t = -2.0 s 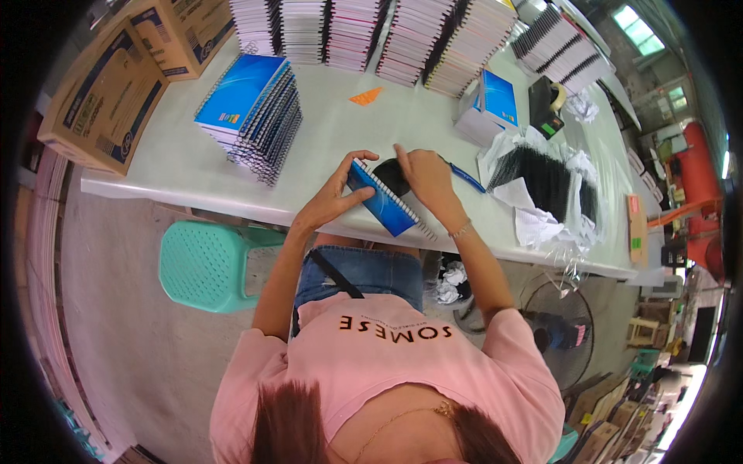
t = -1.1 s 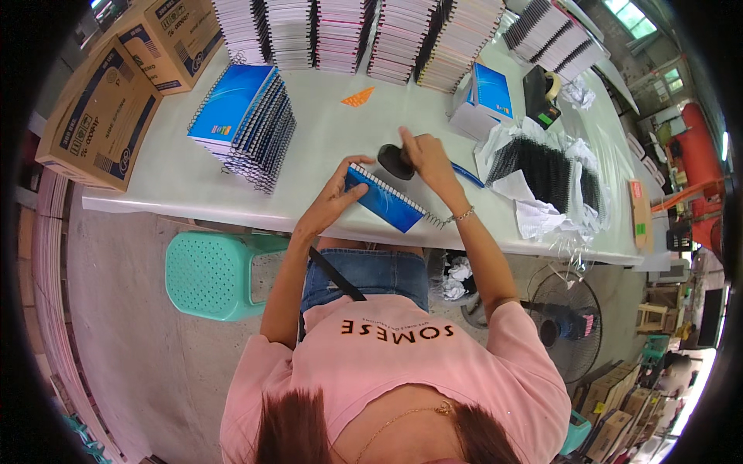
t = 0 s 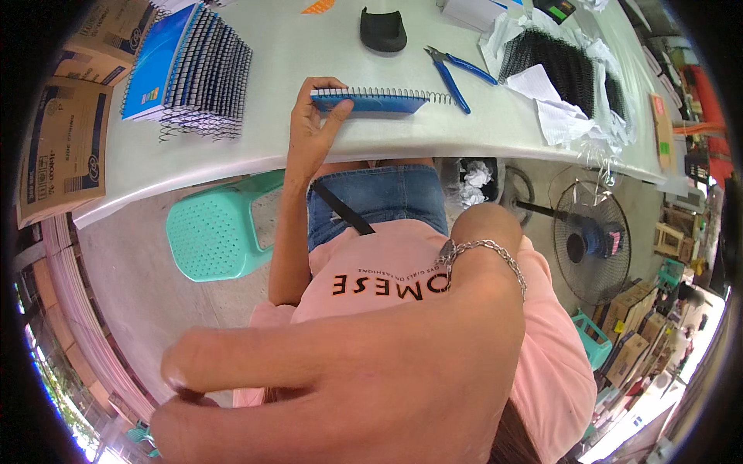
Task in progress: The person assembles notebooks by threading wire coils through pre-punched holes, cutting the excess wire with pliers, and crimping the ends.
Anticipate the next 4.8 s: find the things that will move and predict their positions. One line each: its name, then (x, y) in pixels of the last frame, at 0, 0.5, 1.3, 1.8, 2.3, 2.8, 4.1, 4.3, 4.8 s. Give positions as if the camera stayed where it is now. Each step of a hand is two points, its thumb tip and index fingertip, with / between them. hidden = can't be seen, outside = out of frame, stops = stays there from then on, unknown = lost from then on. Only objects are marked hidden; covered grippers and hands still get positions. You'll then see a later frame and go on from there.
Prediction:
blue spiral notebook: (369, 101) (364, 92) (354, 89) (349, 85) (357, 82) stops
blue-handled cutting pliers: (455, 73) (455, 73) (494, 82) (421, 102) (385, 99) (383, 97) (373, 119) (372, 112) (368, 109)
left hand: (352, 104)/(340, 87) (335, 98)/(319, 84) (324, 88)/(313, 87) (326, 89)/(318, 90) (340, 90)/(333, 85) (344, 93)/(336, 89) (334, 100)/(328, 89) (338, 101)/(333, 86) (340, 104)/(337, 90)
right hand: (279, 447)/(259, 443) (437, 45)/(435, 22) (497, 84)/(498, 68) (444, 108)/(413, 86) (403, 99)/(378, 86) (398, 103)/(374, 89) (355, 149)/(374, 98) (353, 140)/(373, 92) (349, 141)/(370, 90)

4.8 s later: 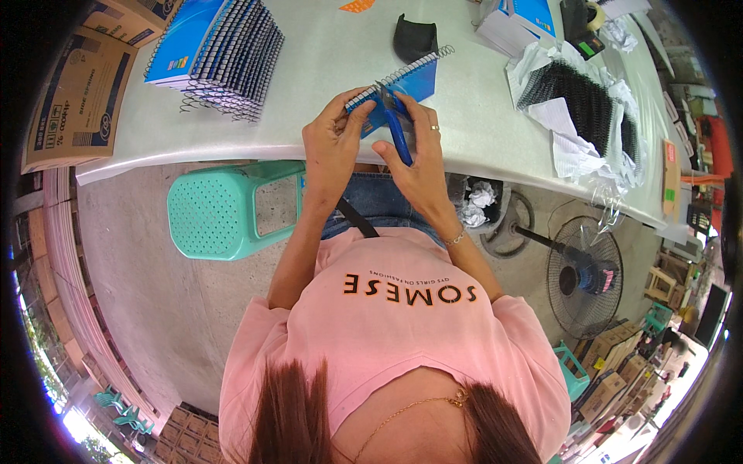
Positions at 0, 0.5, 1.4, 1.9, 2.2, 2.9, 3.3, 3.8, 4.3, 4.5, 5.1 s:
blue spiral notebook: (395, 89) (387, 86) (359, 71) (151, 21) (183, 34) (192, 29) stops
blue-handled cutting pliers: (395, 116) (383, 135) (424, 121) (483, 99) stops
left hand: (368, 106)/(366, 91) (350, 114)/(356, 87) (335, 98)/(327, 76) unknown
right hand: (370, 144)/(399, 97) (367, 167)/(393, 111) (412, 141)/(422, 112) (481, 97)/(488, 79) (488, 61)/(490, 49) (533, 3)/(534, 9) stops

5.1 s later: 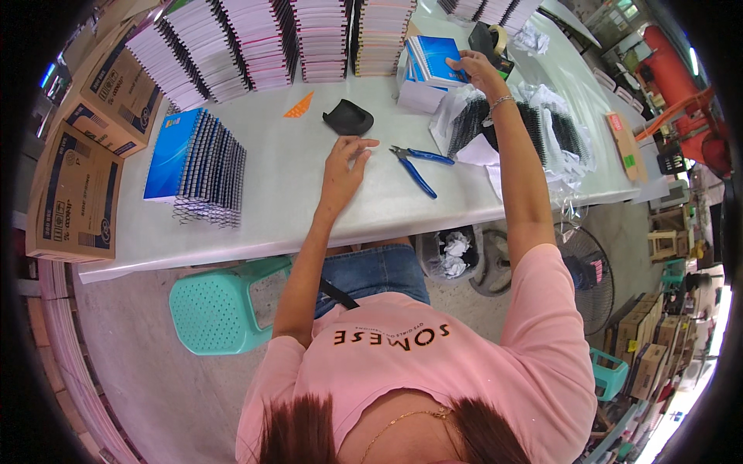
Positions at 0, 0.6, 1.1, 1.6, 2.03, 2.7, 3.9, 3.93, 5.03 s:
blue notebook: (442, 59) (441, 58) (449, 57) (441, 62) (445, 58) (396, 124) (331, 175) stops
left hand: (368, 154)/(375, 143) (365, 153)/(373, 146) (369, 156)/(377, 150) (369, 157)/(376, 151) (375, 146)/(380, 140) (368, 123)/(368, 103) (370, 179)/(347, 169) stops
right hand: (442, 60)/(446, 56) (445, 59)/(446, 54) (452, 57)/(457, 43) (448, 54)/(459, 51) (451, 63)/(456, 60) (555, 110)/(558, 111) (439, 158)/(428, 145) (430, 162)/(420, 148) (384, 174)/(376, 169)

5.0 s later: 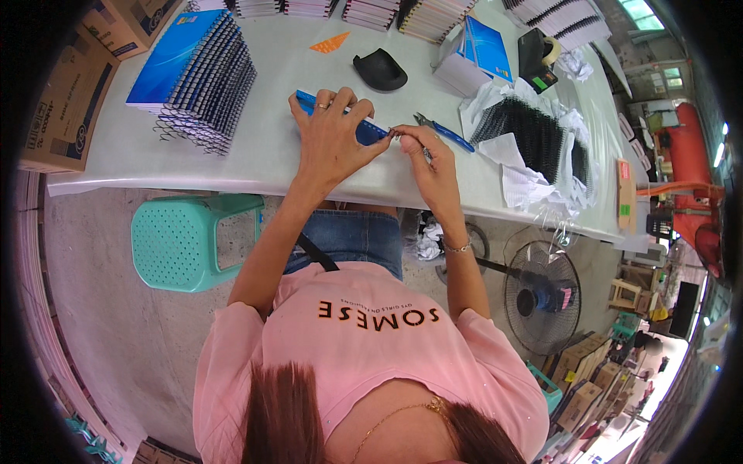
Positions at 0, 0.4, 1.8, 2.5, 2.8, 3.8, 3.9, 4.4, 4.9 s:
blue notebook: (344, 119) (344, 123) (340, 126) (333, 137) (331, 135) (338, 136) (336, 142) stops
black rubber pad: (380, 71) (380, 71) (381, 70) (376, 114) (396, 144) (373, 134) (369, 152) (351, 143) (337, 122)
black wire coil: (420, 147) (422, 145) (415, 149) (404, 176) (388, 172) (379, 161) (375, 168) (363, 160) (353, 146)
left hand: (385, 137)/(365, 119) (375, 132)/(361, 107) (350, 136)/(325, 104) (350, 156)/(320, 111) (349, 156)/(318, 113) (349, 155)/(307, 88) (348, 158)/(310, 90) (349, 161)/(315, 94) (350, 161)/(316, 93)
right hand: (404, 140)/(396, 132) (396, 132)/(398, 125) (390, 86)/(391, 75) (378, 140)/(385, 126) (396, 157)/(394, 150) (393, 163)/(399, 157) (395, 165)/(399, 157) (375, 166)/(381, 154) (364, 152)/(370, 142)

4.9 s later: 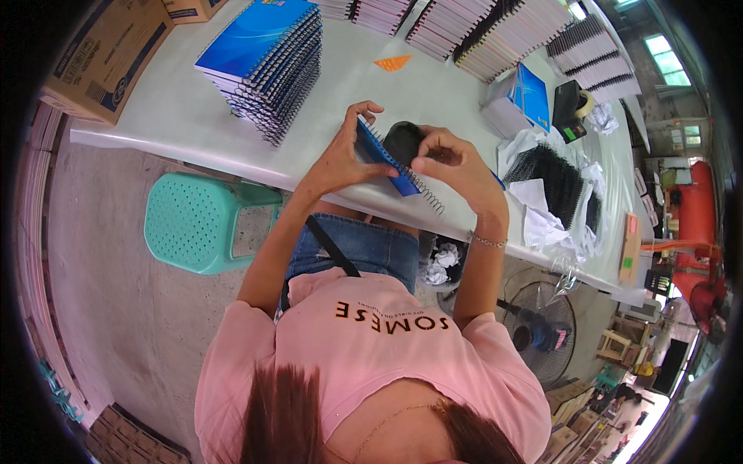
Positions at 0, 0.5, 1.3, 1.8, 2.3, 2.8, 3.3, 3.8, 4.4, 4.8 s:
blue notebook: (387, 159) (401, 152) (401, 157) (405, 154) (405, 150) (259, 14) (253, 31) stops
blue notebook: (534, 97) (534, 97) (534, 97) (534, 97) (534, 97) (534, 97) (534, 97) (529, 97) (537, 126) (465, 160)
black rubber pad: (403, 143) (421, 129) stops
blue-handled cutting pliers: (498, 181) (498, 181) (403, 184) (377, 177) (389, 202) (486, 171) stops
black wire coil: (403, 166) (409, 150) (413, 153) (414, 145) (412, 139) outside (224, 21) (230, 19) stops
left hand: (396, 179)/(376, 109) (399, 157)/(377, 110) (376, 150)/(384, 136) (365, 152)/(382, 138) (364, 150)/(380, 134) (220, 6)/(206, 3) (208, 39)/(207, 44) (188, 36)/(162, 37) (514, 113)/(500, 85) (442, 153)/(448, 138)
right hand: (419, 175)/(424, 166) (430, 136)/(447, 119) (388, 195)/(408, 167) (363, 188)/(380, 163) (390, 185)/(383, 171) (477, 165)/(485, 155) (531, 144)/(535, 135) (536, 98)/(536, 105) (521, 132)/(530, 126) (587, 191)/(594, 192)

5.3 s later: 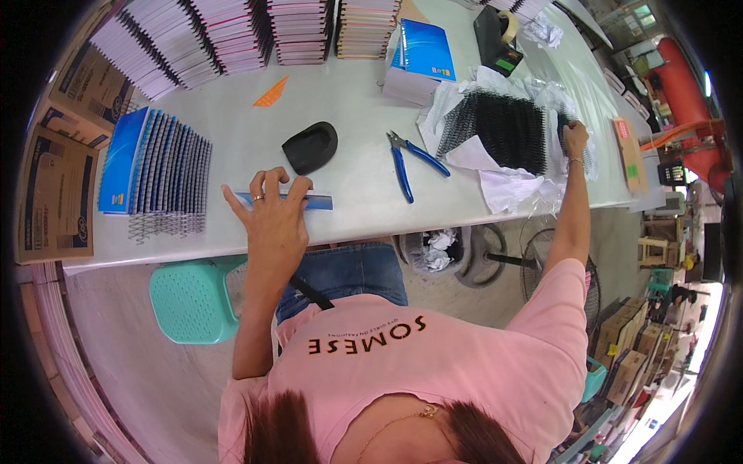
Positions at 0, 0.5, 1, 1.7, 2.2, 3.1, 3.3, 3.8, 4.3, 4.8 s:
blue notebook: (286, 201) (282, 203) (275, 209) (273, 210) (271, 211) (267, 212) (266, 214) (263, 219) (254, 222) (262, 221)
black rubber pad: (310, 147) (310, 147) (310, 147) (310, 147) (310, 147) (310, 147) (310, 147) (310, 149) (329, 196) (355, 160)
black wire coil: hidden (590, 104) (385, 178) (371, 194) (379, 177) (374, 187) (376, 190) (354, 203) (339, 224) (357, 215)
left hand: (303, 204)/(303, 188) (339, 199)/(312, 185) stops
right hand: (568, 126)/(569, 122) (589, 107)/(589, 99) (382, 186)/(372, 169) (361, 194)/(352, 183) (357, 179)/(350, 166) (346, 188)/(350, 178) (341, 183)/(347, 176) (315, 173)/(326, 149) (346, 203)/(341, 199) (346, 194)/(352, 163)

